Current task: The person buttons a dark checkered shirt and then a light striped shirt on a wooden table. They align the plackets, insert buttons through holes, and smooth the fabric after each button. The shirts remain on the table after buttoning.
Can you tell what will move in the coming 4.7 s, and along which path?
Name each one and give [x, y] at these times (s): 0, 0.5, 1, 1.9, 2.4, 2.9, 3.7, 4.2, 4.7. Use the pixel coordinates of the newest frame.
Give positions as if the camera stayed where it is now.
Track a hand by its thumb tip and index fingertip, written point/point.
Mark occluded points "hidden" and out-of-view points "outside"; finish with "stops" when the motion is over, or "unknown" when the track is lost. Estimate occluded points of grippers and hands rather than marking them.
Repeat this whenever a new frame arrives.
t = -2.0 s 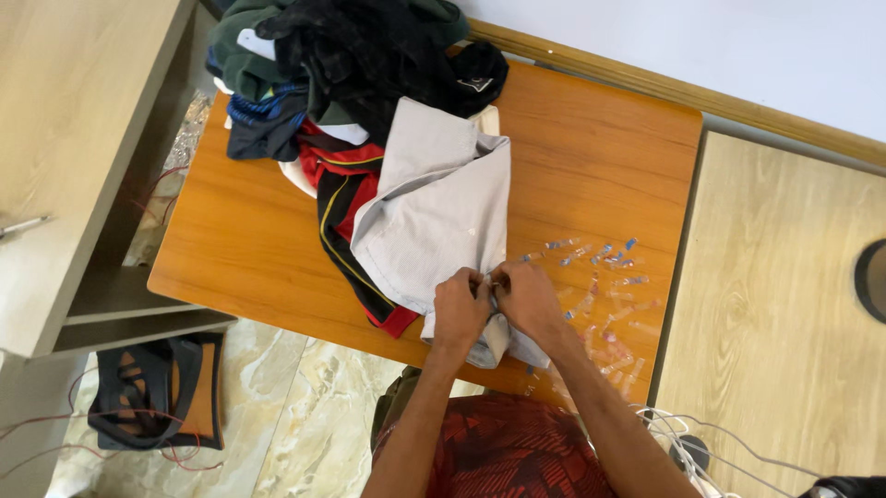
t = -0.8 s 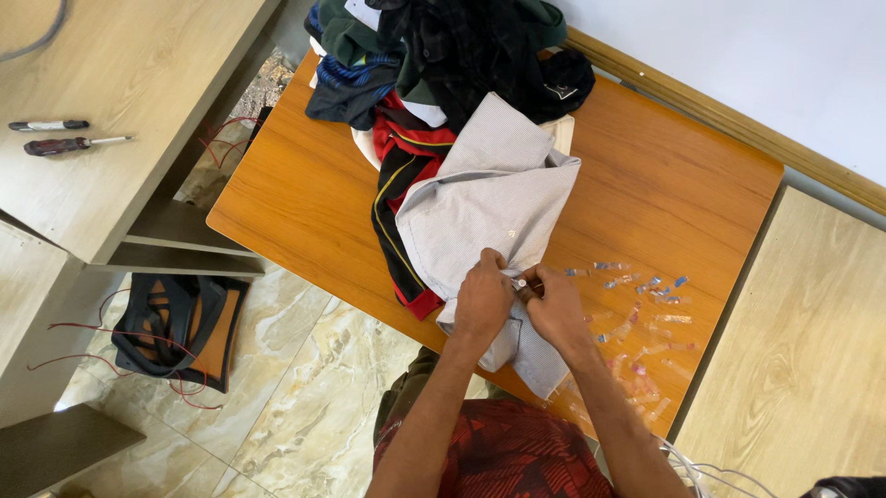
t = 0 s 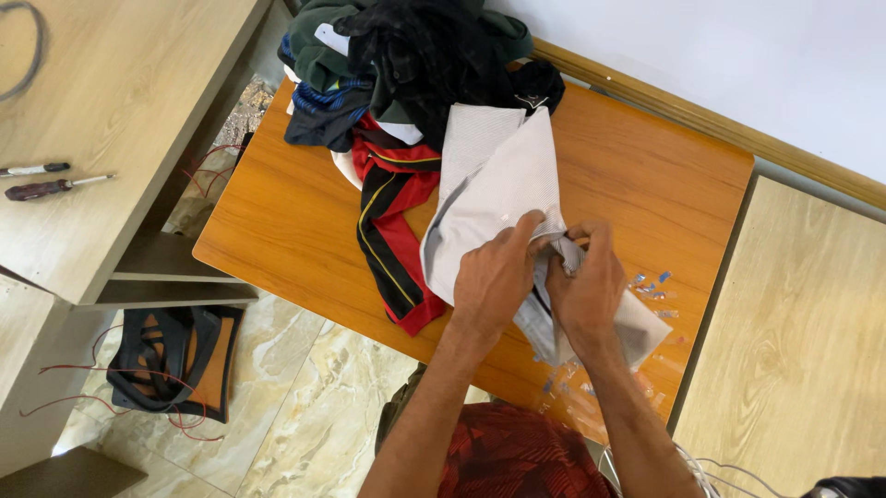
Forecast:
light striped button-up shirt: [512, 214] [510, 226] [522, 215] [527, 241] [522, 243] [518, 252] [507, 251] stops
left hand: [534, 249]/[535, 224] [509, 281]/[516, 262] [556, 244]/[544, 238] [481, 297]/[482, 288] [471, 287]/[471, 282] [477, 281]/[472, 279] [451, 271]/[443, 268] [492, 272]/[483, 261] [480, 270]/[484, 263]
right hand: [555, 255]/[571, 240] [530, 281]/[531, 274] [575, 257]/[582, 231] [496, 311]/[500, 286] [499, 317]/[495, 290] [485, 300]/[494, 274] [490, 292]/[490, 278] [497, 270]/[511, 253] [493, 278]/[501, 270]

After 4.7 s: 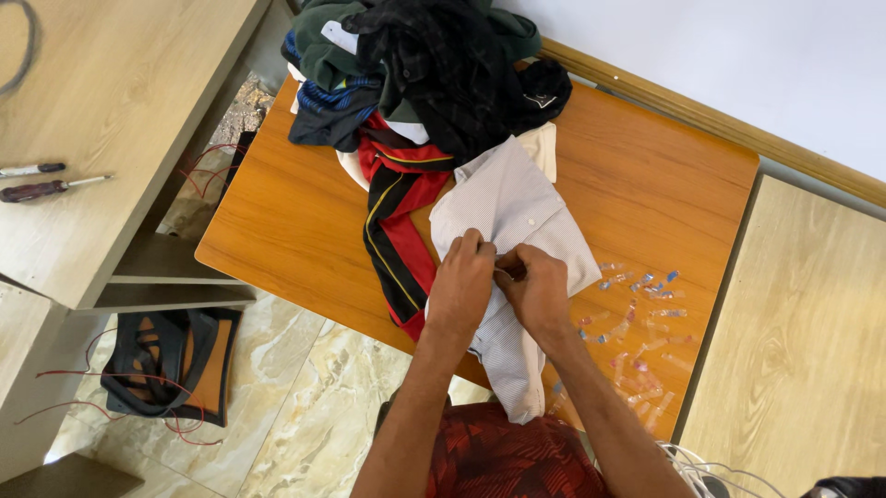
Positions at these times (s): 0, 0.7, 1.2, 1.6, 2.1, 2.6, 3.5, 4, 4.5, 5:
light striped button-up shirt: [509, 242] [511, 242] [504, 241] [505, 236] [500, 242] [497, 240] [507, 252] [507, 255] [510, 254] [625, 199]
left hand: [482, 265]/[487, 258] [502, 248]/[497, 243] [511, 253]/[500, 248] [499, 260]/[499, 250] [488, 252]/[485, 256] [496, 256]/[490, 258] [512, 216]/[510, 213] [532, 232]/[515, 222] [542, 239]/[540, 226] [601, 197]/[589, 192]
right hand: [496, 273]/[504, 265] [507, 262]/[522, 248] [502, 264]/[517, 240] [508, 262]/[511, 245] [501, 266]/[502, 257] [503, 259]/[506, 255] [513, 232]/[538, 218] [546, 240]/[548, 223] [558, 244]/[563, 239] [641, 205]/[644, 205]

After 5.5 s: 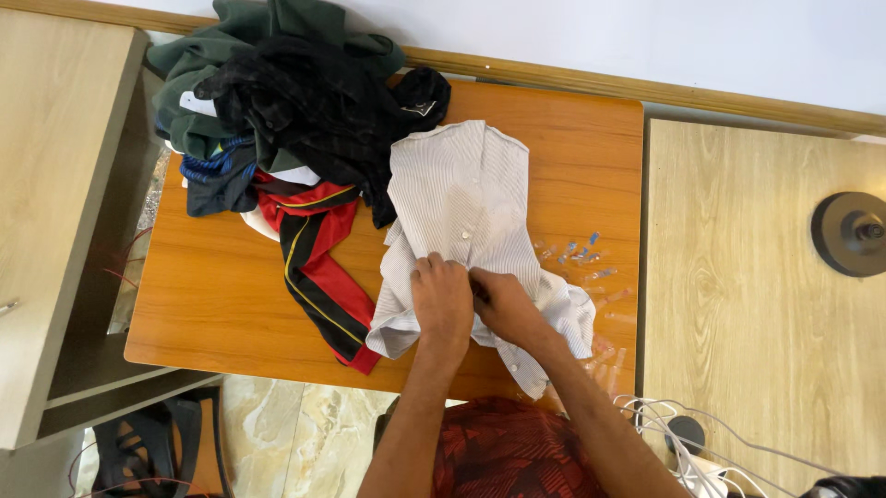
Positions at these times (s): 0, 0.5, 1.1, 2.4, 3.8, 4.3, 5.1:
left hand: [455, 277]/[451, 278] [458, 272]/[454, 268] [464, 272]/[460, 273] [440, 263]/[422, 253] [477, 258]/[467, 257] [473, 269]/[471, 260] [487, 272]/[475, 274]
right hand: [469, 295]/[470, 287] [467, 284]/[470, 262] [477, 283]/[476, 272] [493, 259]/[495, 250] [486, 267]/[487, 255] [488, 267]/[489, 261] [498, 268]/[495, 259]

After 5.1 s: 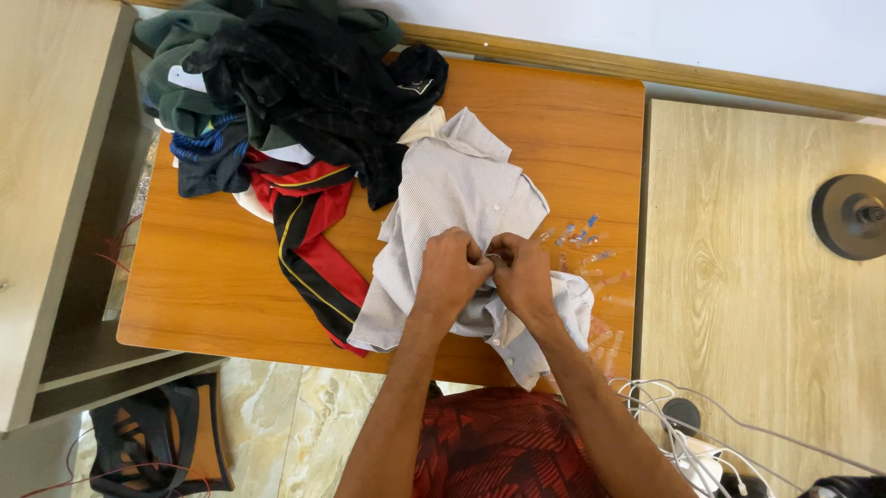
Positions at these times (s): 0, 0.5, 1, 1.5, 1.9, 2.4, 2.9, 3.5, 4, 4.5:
left hand: [484, 260]/[472, 262] [486, 258]/[472, 259] [454, 231]/[443, 219] [483, 242]/[477, 235] [489, 235]/[481, 223] [480, 248]/[479, 242] [484, 242]/[476, 239] [468, 255]/[470, 246] [472, 243]/[474, 237] [476, 243]/[472, 237]
right hand: [495, 256]/[493, 247] [494, 255]/[490, 249] [502, 248]/[506, 236] [494, 235]/[504, 217] [501, 234]/[499, 214] [492, 253]/[495, 238] [493, 252]/[496, 239] [485, 257]/[487, 244] stops

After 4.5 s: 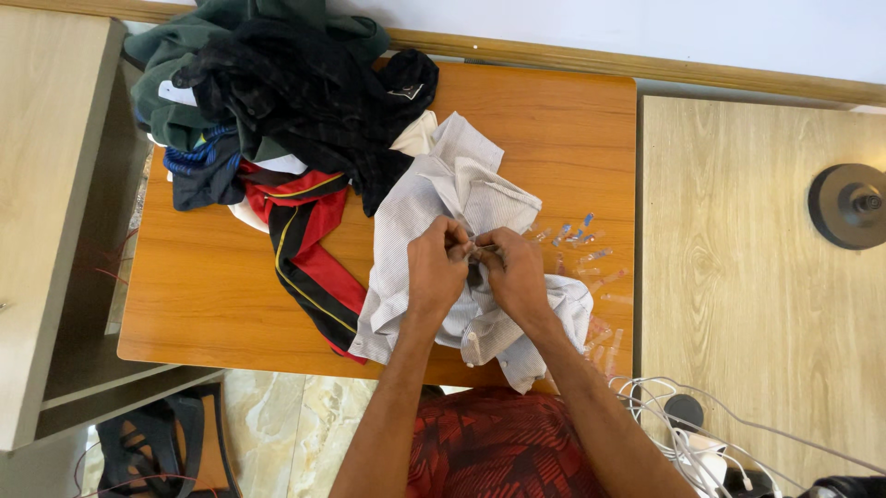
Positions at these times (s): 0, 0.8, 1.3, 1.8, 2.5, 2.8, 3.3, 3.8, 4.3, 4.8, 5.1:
light striped button-up shirt: [464, 245] [460, 249] [458, 250] [457, 237] [487, 207] [481, 214] [484, 198] [439, 189] [456, 193] [456, 196] [469, 202]
left hand: [467, 243]/[462, 238] [449, 280]/[400, 224] [419, 314]/[368, 311] [402, 300]/[400, 294] [457, 294]/[415, 259] [483, 331]/[446, 299] [437, 245]/[410, 219] [360, 212]/[336, 190] [448, 240]/[403, 246] [408, 216]/[393, 222] [421, 245]/[451, 195]
right hand: [481, 251]/[480, 243] [479, 259]/[519, 222] [526, 243]/[534, 236] [462, 267]/[501, 222] [492, 270]/[485, 247] [495, 265]/[493, 252] [500, 213]/[512, 190] [477, 215]/[494, 217] [411, 312]/[423, 251] [451, 264]/[470, 222] [455, 254]/[472, 213]

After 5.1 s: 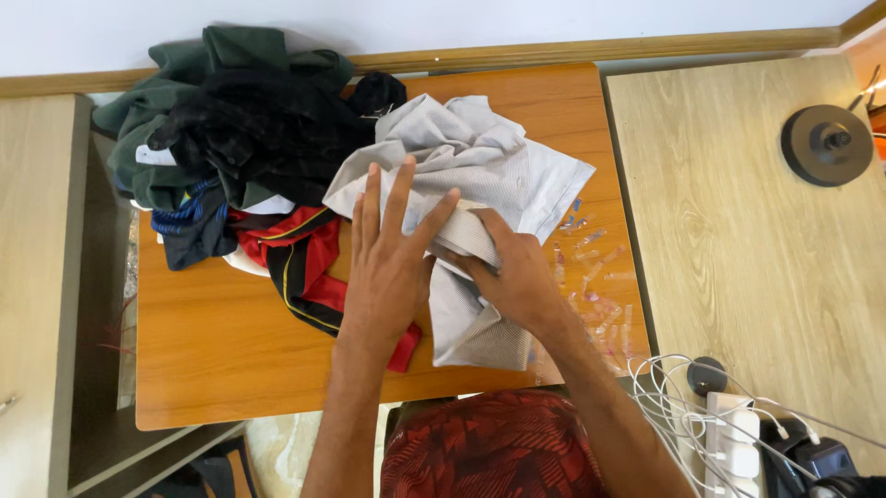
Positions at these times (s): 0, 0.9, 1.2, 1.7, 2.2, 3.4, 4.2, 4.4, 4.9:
light striped button-up shirt: [464, 205] [465, 196] [430, 189] [439, 199] [457, 200] [419, 294] [527, 338] [526, 325] [486, 308]
left hand: [426, 255]/[446, 200] [377, 182]/[375, 151] [313, 142]/[298, 114] [347, 205]/[325, 196] [357, 231]/[346, 222] [175, 148]/[102, 111] [509, 248]/[536, 191] [500, 254]/[508, 216] [387, 172]/[375, 162]
right hand: [459, 257]/[468, 214] [531, 188]/[557, 143] [549, 155]/[555, 130] [518, 214]/[534, 175] [559, 193]/[557, 186] [631, 137]/[600, 126] [531, 253]/[540, 192] [528, 263]/[540, 206] [532, 300]/[533, 282]

